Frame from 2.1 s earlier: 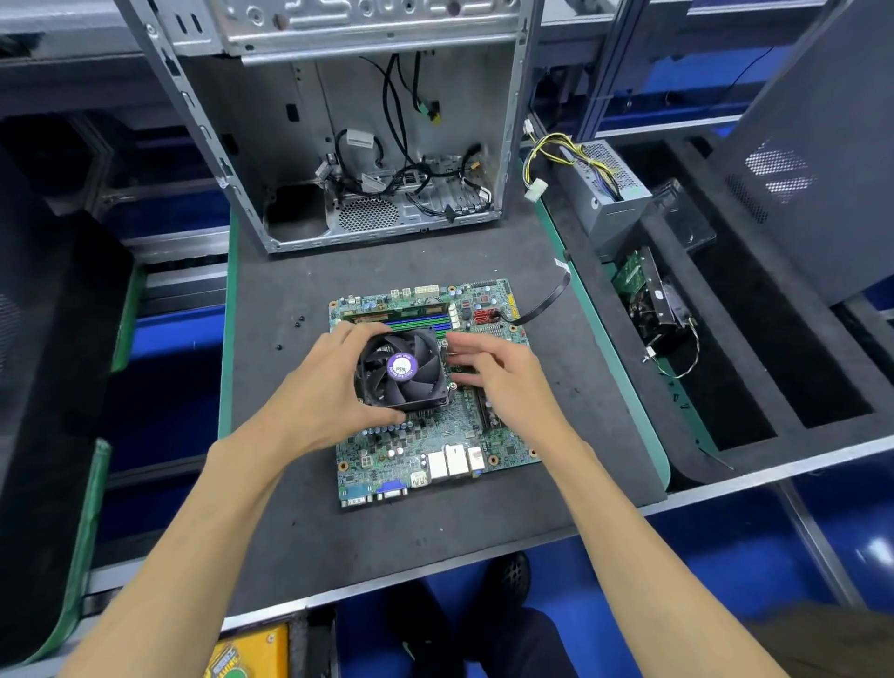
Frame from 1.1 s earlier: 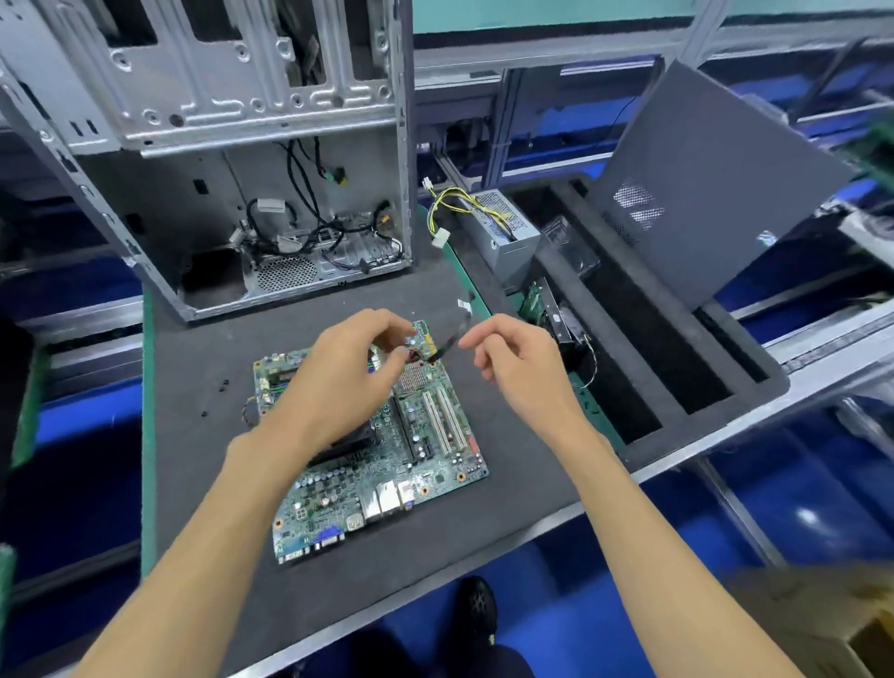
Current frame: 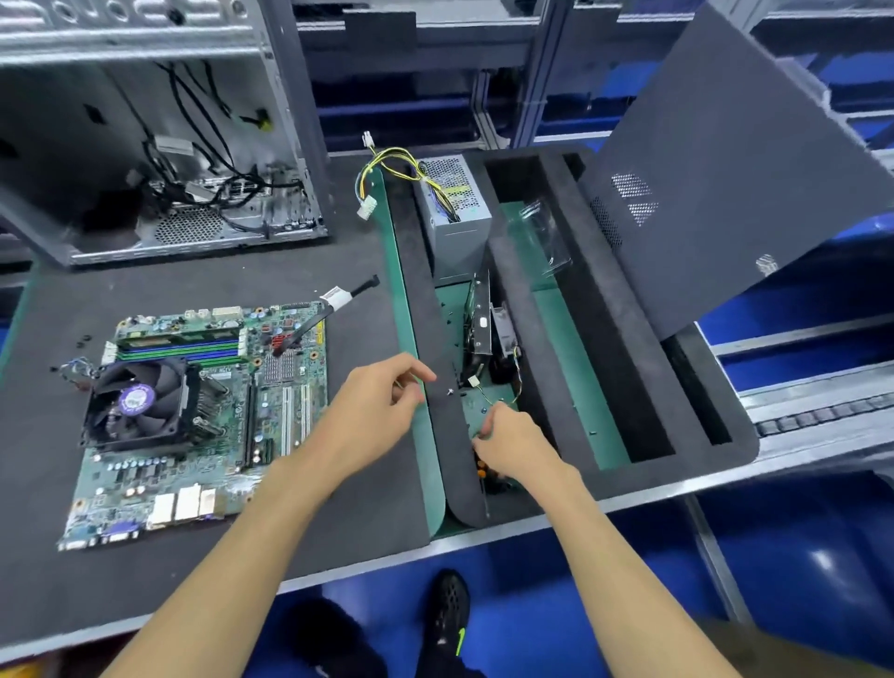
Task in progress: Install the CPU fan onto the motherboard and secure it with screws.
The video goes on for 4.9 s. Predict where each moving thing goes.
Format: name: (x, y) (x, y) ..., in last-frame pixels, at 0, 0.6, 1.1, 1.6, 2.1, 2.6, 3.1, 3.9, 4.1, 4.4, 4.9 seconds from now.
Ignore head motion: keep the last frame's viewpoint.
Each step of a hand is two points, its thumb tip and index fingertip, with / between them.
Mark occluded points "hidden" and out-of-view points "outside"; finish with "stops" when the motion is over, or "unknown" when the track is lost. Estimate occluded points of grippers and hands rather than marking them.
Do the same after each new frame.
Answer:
orange and black screwdriver: (482, 472) (504, 440) (530, 338) (415, 334) (178, 312) (184, 352) (180, 348) (179, 344) (177, 344) (173, 342) (90, 357)
left hand: (408, 387)/(435, 385) (407, 406)/(435, 406) (445, 360)/(470, 369) (351, 326)/(378, 305) (119, 337)/(128, 308) (188, 432)/(181, 345) (188, 430)/(182, 351) stops
right hand: (476, 438)/(488, 431) (497, 394)/(502, 387) (567, 334)/(568, 336) (447, 337)/(418, 328) (191, 319)/(190, 317) (208, 354)/(204, 351) (202, 350)/(201, 347) (202, 346)/(205, 342) (201, 346)/(203, 344) (197, 339)/(199, 339) (169, 323)/(158, 340)

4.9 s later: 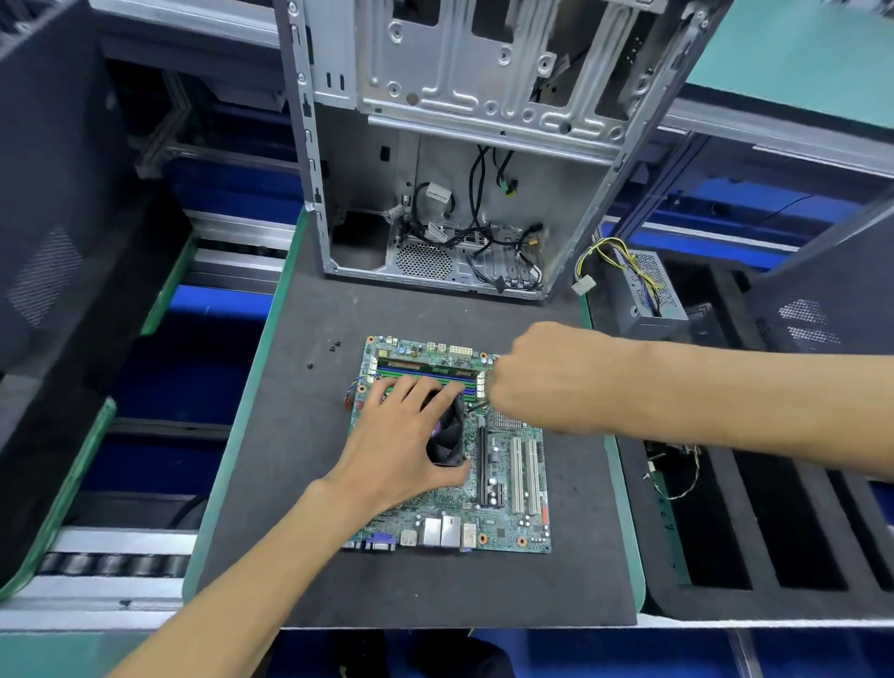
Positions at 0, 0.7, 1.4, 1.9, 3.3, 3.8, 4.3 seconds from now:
orange and black screwdriver: (485, 404) (490, 395) (496, 385) (486, 388) (497, 387) (415, 425) (415, 416)
left hand: (467, 465)/(456, 393) (463, 465)/(457, 394) (467, 464)/(456, 392) (466, 462)/(457, 393) (470, 461)/(456, 377) (373, 469)/(377, 444) (373, 458)/(377, 446)
right hand: (527, 384)/(525, 399) (512, 393)/(521, 389) (491, 384)/(497, 393) (524, 372)/(527, 371) (507, 378)/(534, 384) (415, 436)/(400, 430) (416, 428)/(407, 423)

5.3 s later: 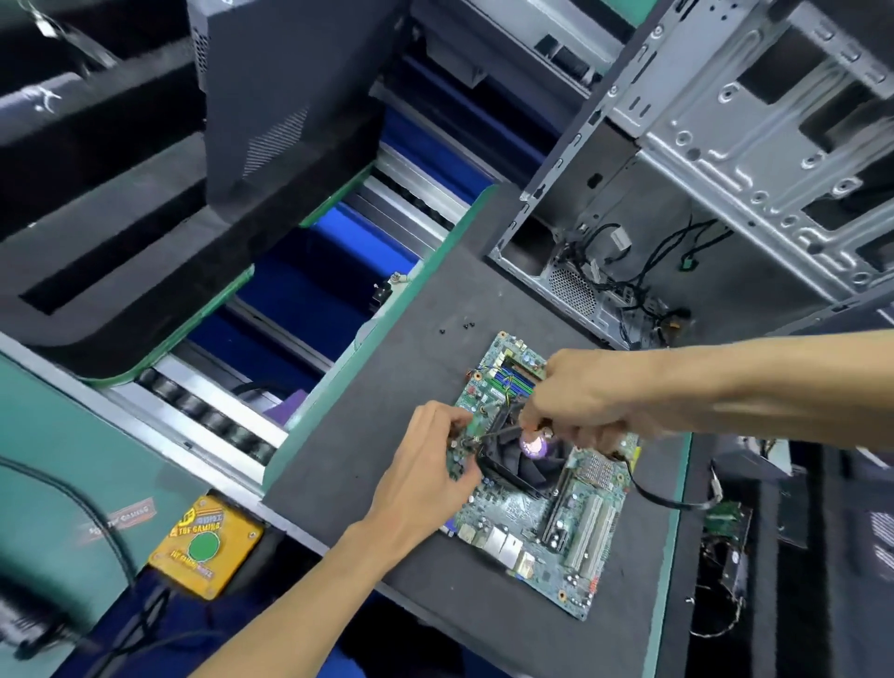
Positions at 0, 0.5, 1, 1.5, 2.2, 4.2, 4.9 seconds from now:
orange and black screwdriver: (531, 432) (540, 421) (529, 441) (536, 432) (519, 445) (544, 440) (501, 447)
left hand: (473, 459)/(475, 421) (459, 449)/(447, 410) (433, 428)/(450, 430) (429, 434)/(450, 430) (429, 436)/(450, 437) (435, 429)/(451, 427) (434, 429)/(439, 427)
right hand: (532, 424)/(538, 438) (546, 415)/(548, 401) (564, 447)/(574, 451) (529, 426)/(534, 450) (551, 446)/(557, 450) (544, 435)/(565, 433) (538, 451)/(541, 454)

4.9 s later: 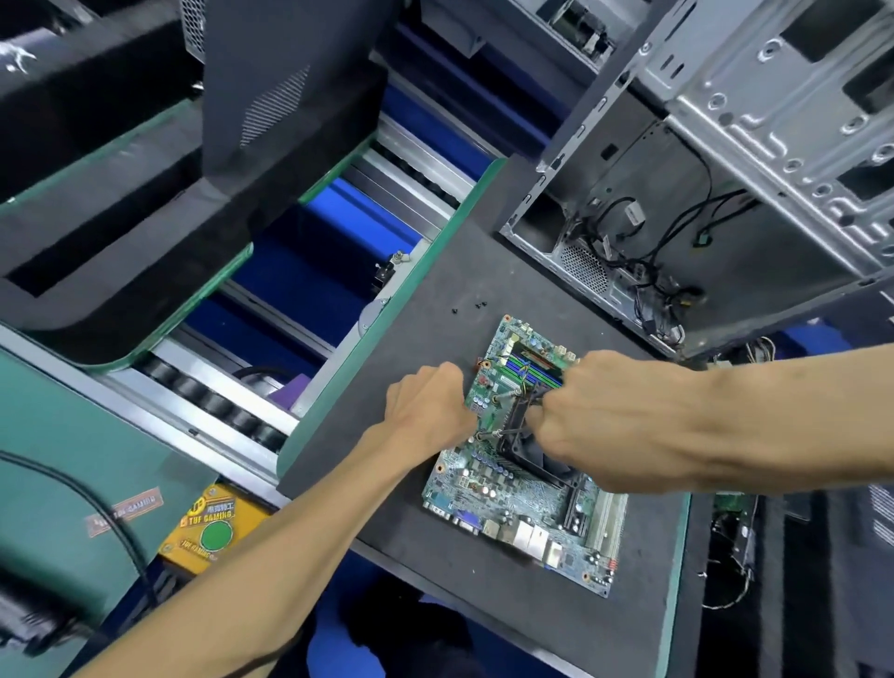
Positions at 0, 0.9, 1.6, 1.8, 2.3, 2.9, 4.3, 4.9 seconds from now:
orange and black screwdriver: (528, 429) (556, 424) (619, 443) (615, 392) (699, 513) (687, 523) (641, 490) (663, 499)
left hand: (452, 411)/(456, 409) (451, 409)/(449, 407) (441, 398)/(445, 411) (478, 348)/(489, 360) (576, 511)/(607, 427) (567, 495)/(599, 429) stops
right hand: (568, 432)/(570, 435) (524, 437)/(525, 430) (581, 440)/(617, 460) (611, 398)/(600, 398) (697, 524)/(688, 520) (680, 524)/(687, 531) (685, 497)/(684, 495) (671, 513)/(694, 520)

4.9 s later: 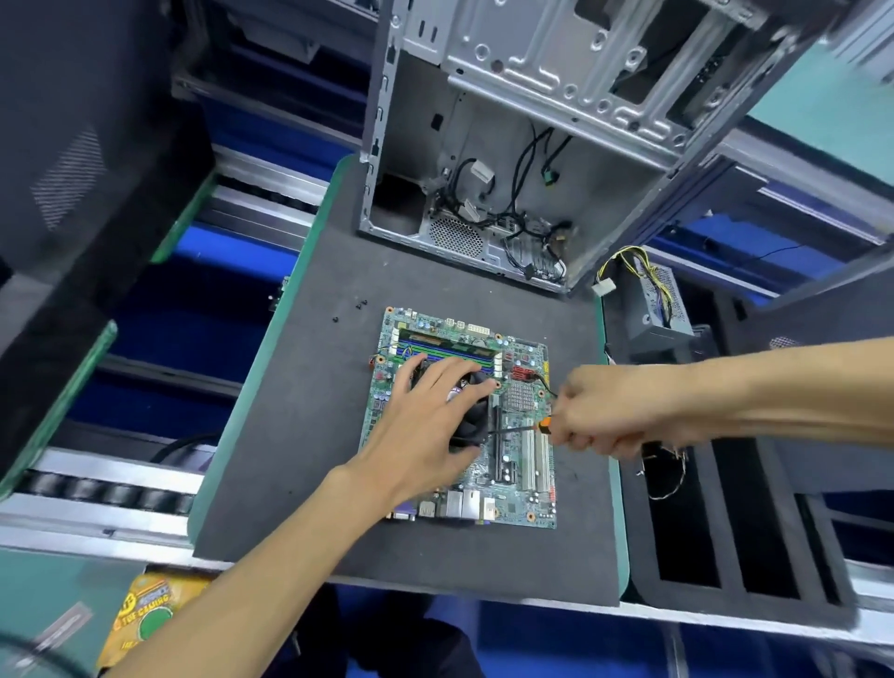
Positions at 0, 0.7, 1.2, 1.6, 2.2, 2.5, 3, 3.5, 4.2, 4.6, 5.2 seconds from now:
orange and black screwdriver: (546, 425) (532, 414) (551, 418) (543, 423) (548, 428) (560, 429) (543, 428) (553, 430) (458, 346) stops
left hand: (476, 451)/(490, 384) (473, 450)/(486, 383) (475, 448)/(488, 383) (476, 451)/(487, 381) (475, 450)/(486, 384) (476, 453)/(487, 385) (476, 451)/(487, 385) (477, 451)/(488, 385) (388, 380)/(392, 349) (406, 387)/(412, 368) (406, 387)/(412, 367)
right hand: (558, 435)/(572, 434) (541, 402)/(551, 423) (550, 425)/(565, 415) (553, 430)/(572, 420) (543, 425)/(548, 441) (558, 435)/(579, 432) (554, 430)/(577, 434) (540, 428)/(548, 455) (451, 343)/(457, 348) (447, 344)/(456, 348) (449, 341)/(456, 341)

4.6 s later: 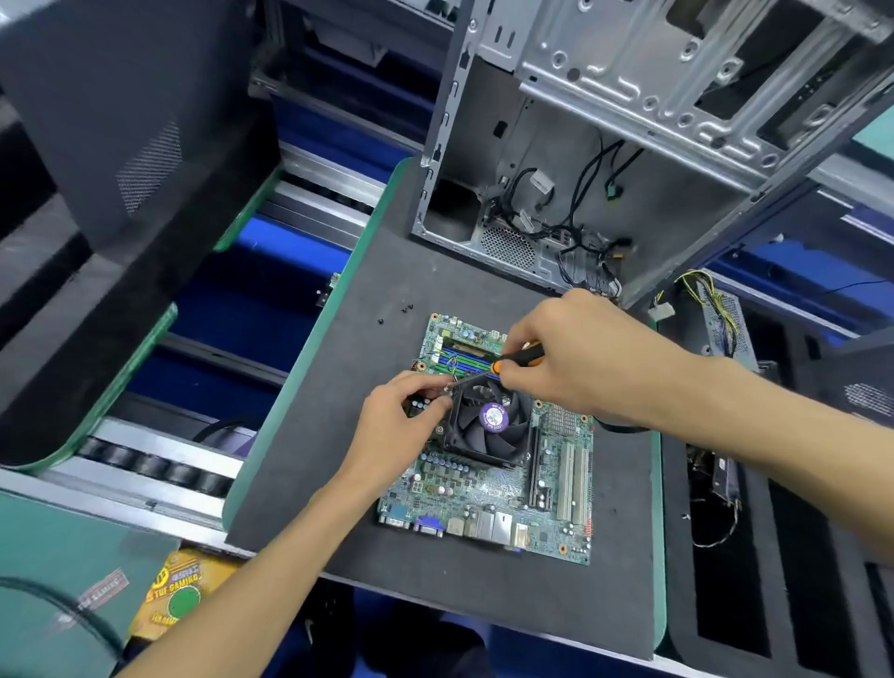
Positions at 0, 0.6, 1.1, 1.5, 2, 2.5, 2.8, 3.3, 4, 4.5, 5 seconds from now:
orange and black screwdriver: (504, 363) (507, 361) (484, 359) (489, 361) (497, 354) (475, 364) (480, 359) (491, 349) (497, 377) (496, 351) (474, 372)
left hand: (446, 398)/(453, 380) (446, 398)/(454, 379) (447, 396)/(418, 371) (448, 395)/(408, 373) (414, 404)/(415, 379) (399, 393)/(417, 378) (396, 396)/(416, 375) (399, 392)/(420, 376) (397, 394)/(420, 378) (400, 394)/(421, 376) (392, 392)/(415, 380)
right hand: (495, 361)/(504, 365) (498, 358)/(504, 358) (512, 335)/(511, 341) (507, 355)/(516, 343) (487, 352)/(495, 382) (514, 349)/(517, 346) (484, 340)/(514, 360) (499, 351)/(516, 356) (499, 369)/(511, 398) (490, 336)/(515, 335) (539, 380)/(542, 373)

